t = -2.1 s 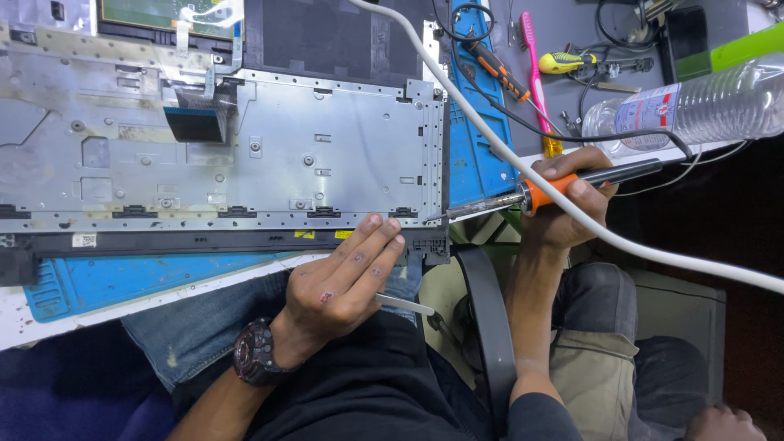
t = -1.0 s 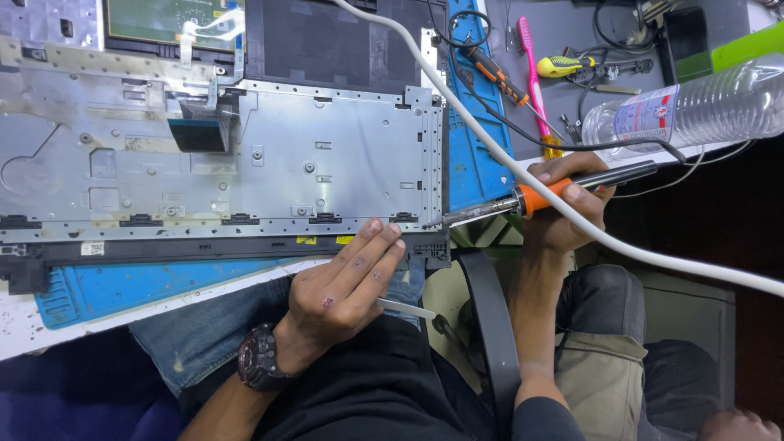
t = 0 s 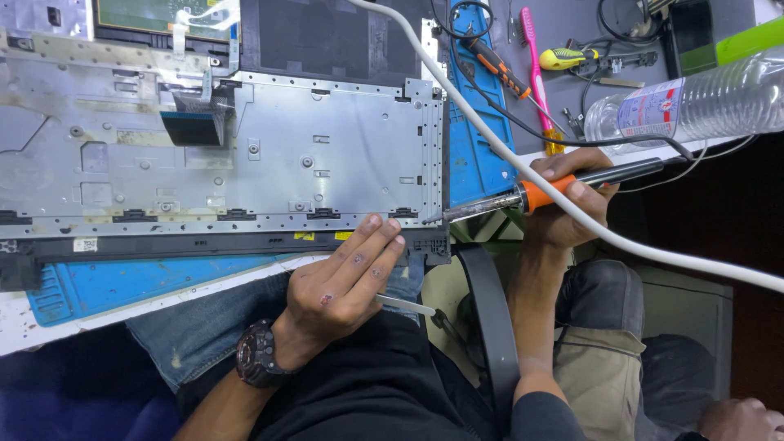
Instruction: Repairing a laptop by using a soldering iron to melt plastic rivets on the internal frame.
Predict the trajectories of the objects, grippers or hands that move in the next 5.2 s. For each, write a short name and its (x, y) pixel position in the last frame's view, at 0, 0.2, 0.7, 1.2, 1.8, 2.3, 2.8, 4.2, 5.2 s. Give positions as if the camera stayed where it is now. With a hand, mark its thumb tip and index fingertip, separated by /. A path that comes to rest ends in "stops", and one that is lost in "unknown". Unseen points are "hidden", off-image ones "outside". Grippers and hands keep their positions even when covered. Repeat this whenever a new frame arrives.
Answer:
curved metal tweezers: (382, 299) (381, 299) (381, 300) (380, 301) (380, 300) (366, 292) (370, 283) stops
left hand: (378, 263)/(406, 243) (378, 263)/(406, 242) (378, 262)/(406, 241) (377, 264)/(405, 243) (378, 262)/(406, 241) (389, 255)/(414, 233) (391, 247)/(415, 225) (388, 251)/(415, 224) (401, 248)/(413, 231)
right hand: (569, 184)/(551, 177) (568, 185)/(549, 177) (569, 184)/(552, 178) (570, 183)/(553, 176) (573, 180)/(554, 175) (570, 181)/(552, 177) (574, 179)/(555, 175) (578, 166)/(549, 170) (578, 169)/(554, 177)

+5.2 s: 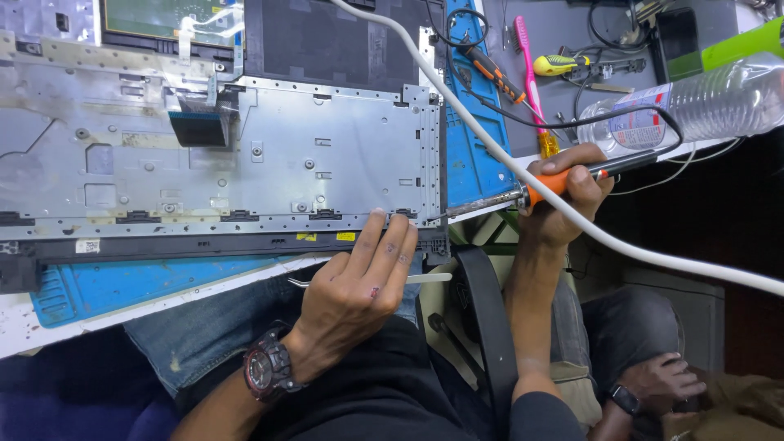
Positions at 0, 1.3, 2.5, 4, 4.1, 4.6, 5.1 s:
orange and black soldering iron: (548, 186) (560, 167) (558, 166) (595, 194) (591, 189) (559, 158) (547, 161)
curved metal tweezers: (371, 282) (369, 283) (342, 285) (334, 312) stops
left hand: (401, 245)/(413, 228) (406, 242)/(408, 227) (354, 240)/(381, 222) (350, 258)/(361, 240) stops
right hand: (573, 168)/(550, 176) (600, 152)/(564, 160) (599, 152)/(567, 155) (619, 210)/(618, 188) (617, 205)/(616, 182) (574, 172)/(572, 152) (559, 183)/(556, 158)

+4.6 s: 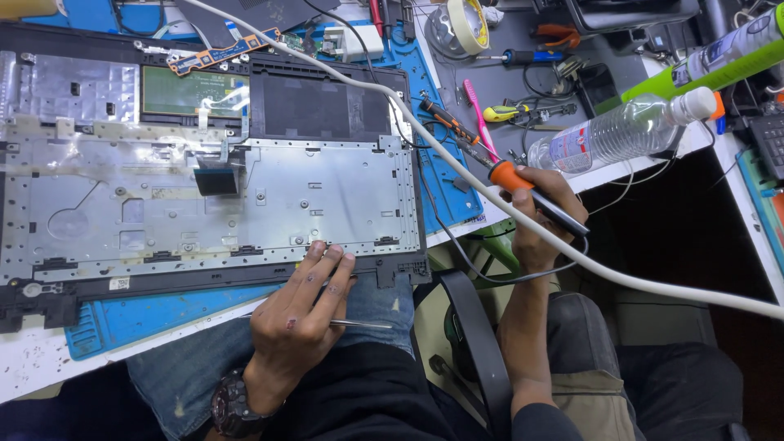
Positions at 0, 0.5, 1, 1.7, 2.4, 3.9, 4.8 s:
orange and black soldering iron: (510, 179) (500, 182) (510, 185) (578, 197) (622, 34) (501, 163) (489, 174)
curved metal tweezers: (333, 321) (334, 322) (334, 322) (332, 323) (330, 318) (350, 264) (358, 270)
laptop top case with metal keyboard plate: (205, 174) (205, 174) (205, 174) (205, 174) (205, 174) (252, 164) (241, 168)
left hand: (344, 273)/(353, 257) (344, 273)/(352, 258) (343, 273)/(352, 257) (344, 273)/(353, 258) (350, 273)/(355, 257) (379, 232)/(409, 217) (360, 227)/(406, 217)
right hand: (522, 188)/(520, 173) (511, 197)/(508, 179) (523, 197)/(520, 180) (599, 186)/(601, 193) outside (508, 149)/(498, 148) (496, 166)/(487, 161)

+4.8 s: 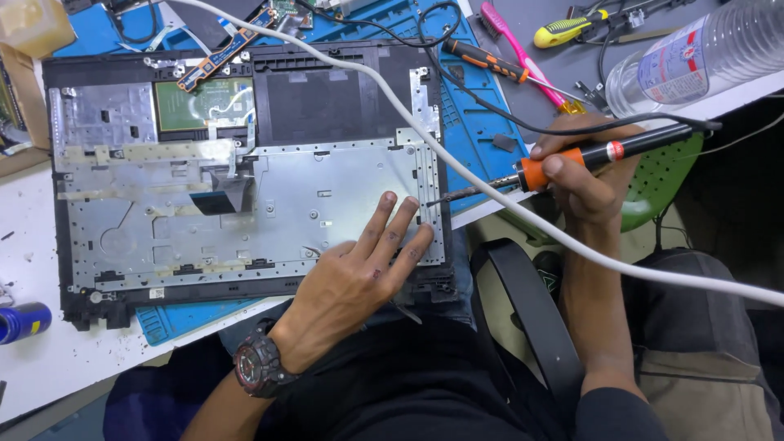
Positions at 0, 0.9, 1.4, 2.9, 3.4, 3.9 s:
orange and black soldering iron: (541, 172) (547, 189) (573, 179) (549, 159) (537, 163) (542, 163)
curved metal tweezers: (368, 289) (357, 286) (358, 285) (354, 276) stops
laptop top case with metal keyboard plate: (251, 179) (235, 178) (218, 189) (228, 191) stops
right hand: (550, 161)/(541, 153) (534, 190)/(533, 174) (587, 157)/(568, 158) (565, 146)/(553, 138) (559, 148)/(547, 139) (569, 145)/(552, 139)

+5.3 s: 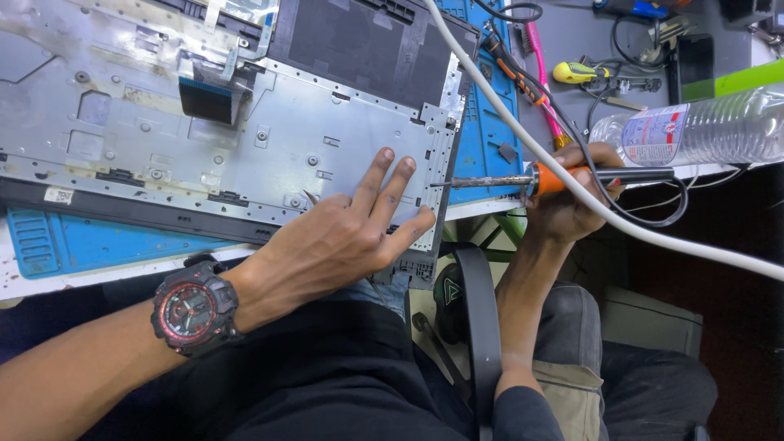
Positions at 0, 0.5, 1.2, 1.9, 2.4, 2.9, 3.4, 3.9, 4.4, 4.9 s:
orange and black soldering iron: (550, 179) (585, 155) (603, 148) (603, 170) (596, 178) (605, 178) (601, 173) (600, 170) (601, 169) (592, 190)
left hand: (355, 198)/(430, 208) (372, 209)/(427, 211) stops
right hand: (589, 174)/(569, 160) (618, 149)/(708, 112) (631, 153)/(709, 127) (639, 176)/(627, 161) (628, 177)/(619, 169) (644, 176)/(625, 181) (638, 169)/(620, 173) (638, 166)/(620, 171) (649, 163)/(635, 172) (633, 174)/(627, 174)

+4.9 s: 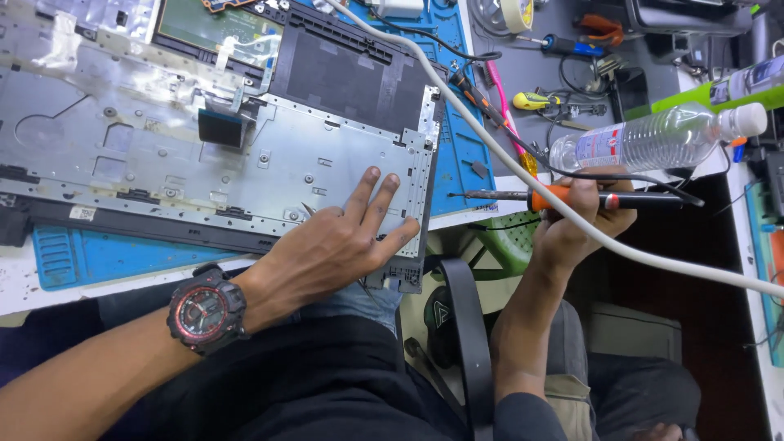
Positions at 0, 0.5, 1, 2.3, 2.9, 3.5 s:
orange and black soldering iron: (554, 197) (552, 192) (561, 181) (555, 198) (552, 193) (559, 190)
left hand: (365, 221)/(412, 219) (363, 220)/(412, 219) (360, 219)/(411, 219) (348, 214)/(414, 219) (351, 217)/(410, 220) (355, 210)/(412, 215)
right hand: (585, 181)/(582, 182) (580, 174)/(577, 177) (591, 162)/(586, 178) (592, 175)/(581, 190) stops

